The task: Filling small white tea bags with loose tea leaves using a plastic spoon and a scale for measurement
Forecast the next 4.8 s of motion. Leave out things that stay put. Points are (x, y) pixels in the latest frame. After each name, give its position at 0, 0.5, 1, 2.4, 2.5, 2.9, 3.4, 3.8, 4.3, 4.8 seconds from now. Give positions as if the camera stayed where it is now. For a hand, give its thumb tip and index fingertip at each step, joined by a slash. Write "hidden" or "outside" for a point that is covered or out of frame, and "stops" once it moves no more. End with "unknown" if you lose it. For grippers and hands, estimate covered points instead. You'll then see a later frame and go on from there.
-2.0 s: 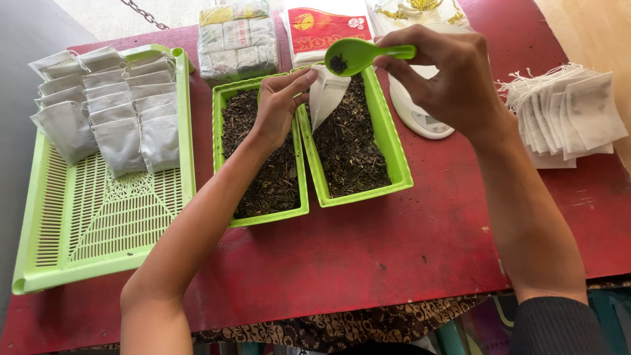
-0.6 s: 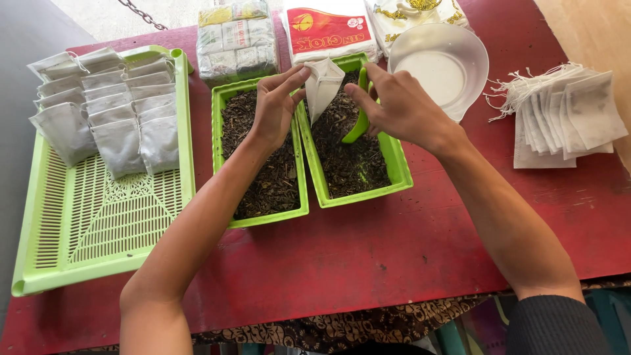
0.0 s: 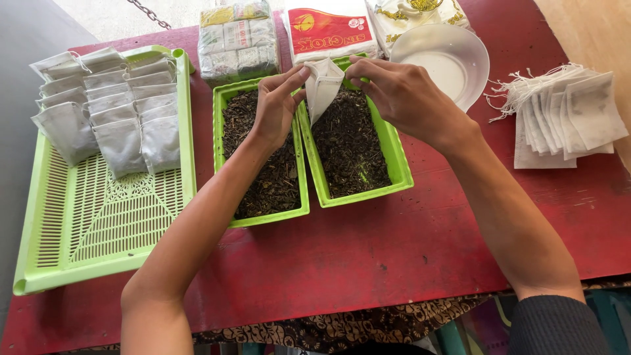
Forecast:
white tea bag: (321, 87) (323, 87) (323, 87) (324, 88) (325, 90) (328, 91) (346, 95) (357, 96) stops
green plastic spoon: (370, 116) (376, 118) (370, 140) (377, 143) (378, 137) (397, 104) (418, 51) (419, 48) (413, 47) (409, 48)
left hand: (310, 73)/(316, 69) (309, 75)/(314, 69) (309, 74)/(317, 68) (313, 73)/(310, 63) (313, 75)/(313, 66) (320, 81)/(325, 76) (342, 81)/(340, 71) (348, 84)/(347, 74) (344, 84)/(342, 74) (343, 82)/(342, 74)
right hand: (360, 88)/(350, 77) (365, 108)/(380, 105) (362, 135)/(377, 130) (393, 141)/(393, 142) (390, 135)/(391, 134) (416, 110)/(412, 100) (430, 64)/(438, 44) (433, 59)/(442, 35) (427, 49)/(437, 31) (428, 49)/(434, 31)

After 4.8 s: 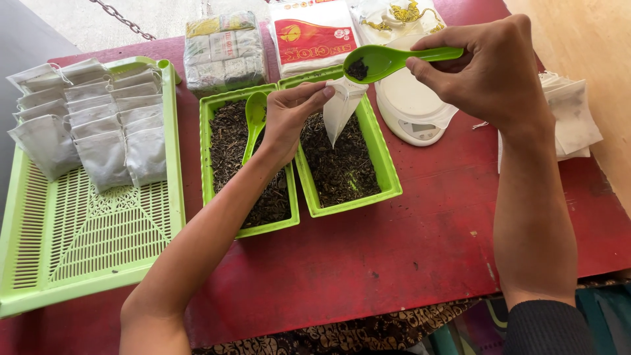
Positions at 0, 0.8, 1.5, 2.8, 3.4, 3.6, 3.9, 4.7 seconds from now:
white tea bag: (341, 106) (339, 106) (308, 90) (327, 89) stops
green plastic spoon: (394, 60) (376, 61) (384, 66) (353, 110) (356, 108) (362, 103) (354, 108) (354, 111)
left hand: (331, 93)/(330, 85) (326, 90)/(326, 78) (288, 79)/(285, 64) (314, 80)/(313, 69) stops
right hand: (413, 61)/(418, 43) (393, 60)/(392, 52) (392, 54)/(402, 50) (358, 100)/(365, 99) (363, 100)/(362, 98) (371, 92)/(369, 94) (361, 100)/(360, 98) (361, 102)/(362, 103)

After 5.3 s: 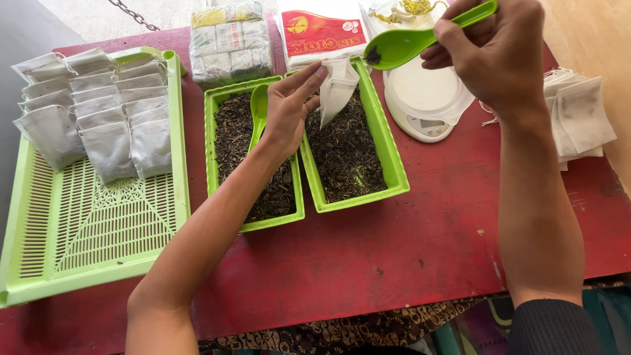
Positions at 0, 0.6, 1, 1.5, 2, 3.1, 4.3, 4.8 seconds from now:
white tea bag: (336, 89) (341, 98) (331, 92) (326, 91) (324, 86) (344, 60) (344, 58) (354, 62)
green plastic spoon: (419, 40) (378, 56) (406, 58) (360, 150) stops
left hand: (324, 75)/(323, 64) (331, 79)/(333, 68) (321, 71)/(324, 65) (311, 68)/(317, 57) (314, 74)/(321, 67) (342, 93)/(338, 71) (339, 87)/(343, 78) (337, 85)/(339, 74)
right hand: (434, 20)/(437, 28) (388, 60)/(394, 56) (418, 43)/(421, 46) (352, 124)/(349, 93) (338, 100)/(338, 91) (346, 93)/(347, 77) (354, 81)/(359, 86) (366, 72)/(354, 78)

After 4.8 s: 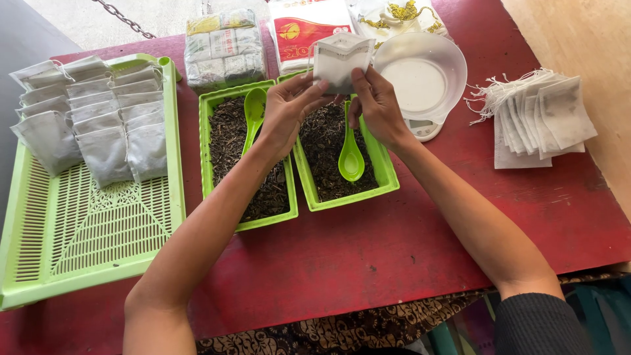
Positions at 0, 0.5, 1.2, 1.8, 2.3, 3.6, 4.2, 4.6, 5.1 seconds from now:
white tea bag: (341, 64) (342, 72) (333, 61) (329, 59) (328, 63) (332, 72) (334, 62) (341, 70) (338, 67)
left hand: (326, 86)/(328, 76) (334, 98)/(328, 70) (328, 87)/(324, 68) (330, 90)/(330, 75) (329, 89)/(330, 77) (329, 85)/(329, 80) (326, 81)/(323, 78) (337, 92)/(329, 74) (330, 82)/(329, 78)
right hand: (353, 73)/(342, 80) (344, 84)/(333, 75) (337, 91)/(335, 70) (339, 86)/(341, 69) (332, 96)/(345, 84) (333, 94)/(338, 89) (348, 78)/(347, 76) (340, 91)/(332, 87) (346, 75)/(334, 74)

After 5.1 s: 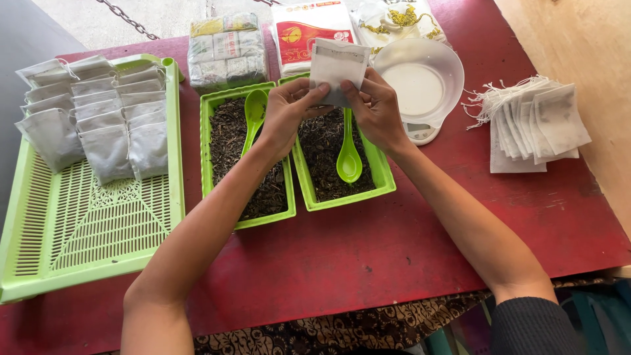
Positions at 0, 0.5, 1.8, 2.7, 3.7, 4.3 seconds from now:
white tea bag: (337, 71) (329, 74) (339, 90) (326, 91) (331, 97) (313, 81)
green plastic spoon: (348, 151) (348, 151) (348, 151) (348, 151) (348, 151) (345, 163)
left hand: (329, 86)/(328, 82) (329, 89)/(324, 80) (334, 107)/(337, 100) (326, 91)/(321, 87) (321, 88)/(324, 84) (302, 77)/(301, 62)
right hand: (344, 79)/(333, 77) (334, 91)/(328, 83) (341, 78)/(343, 79) (325, 106)/(331, 78) (334, 91)/(353, 85) (339, 134)/(348, 122)

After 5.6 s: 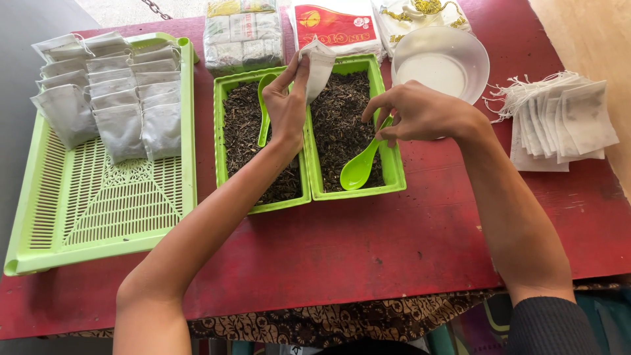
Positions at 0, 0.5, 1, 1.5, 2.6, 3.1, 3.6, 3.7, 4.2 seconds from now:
white tea bag: (317, 68) (341, 75) (326, 79) (325, 79) (326, 80) (326, 80) (325, 81) (325, 80) (330, 81)
green plastic spoon: (365, 160) (359, 162) (367, 129) (359, 132) (371, 142) (376, 130) (364, 132) (362, 132) (372, 120)
left hand: (309, 63)/(305, 53) (336, 64)/(332, 51) (318, 71)/(318, 62) (312, 68)/(315, 60) (314, 71)/(317, 65) (315, 71)/(317, 65) (314, 69)/(315, 62) (313, 67)/(314, 59) (320, 71)/(318, 60)
right hand: (383, 136)/(366, 128) (370, 164)/(354, 157) (369, 131)/(368, 124) (360, 133)/(370, 131) (386, 150)/(380, 134) (398, 136)/(389, 124) (379, 131)/(378, 136) (378, 131)/(376, 134) (390, 122)/(378, 117)

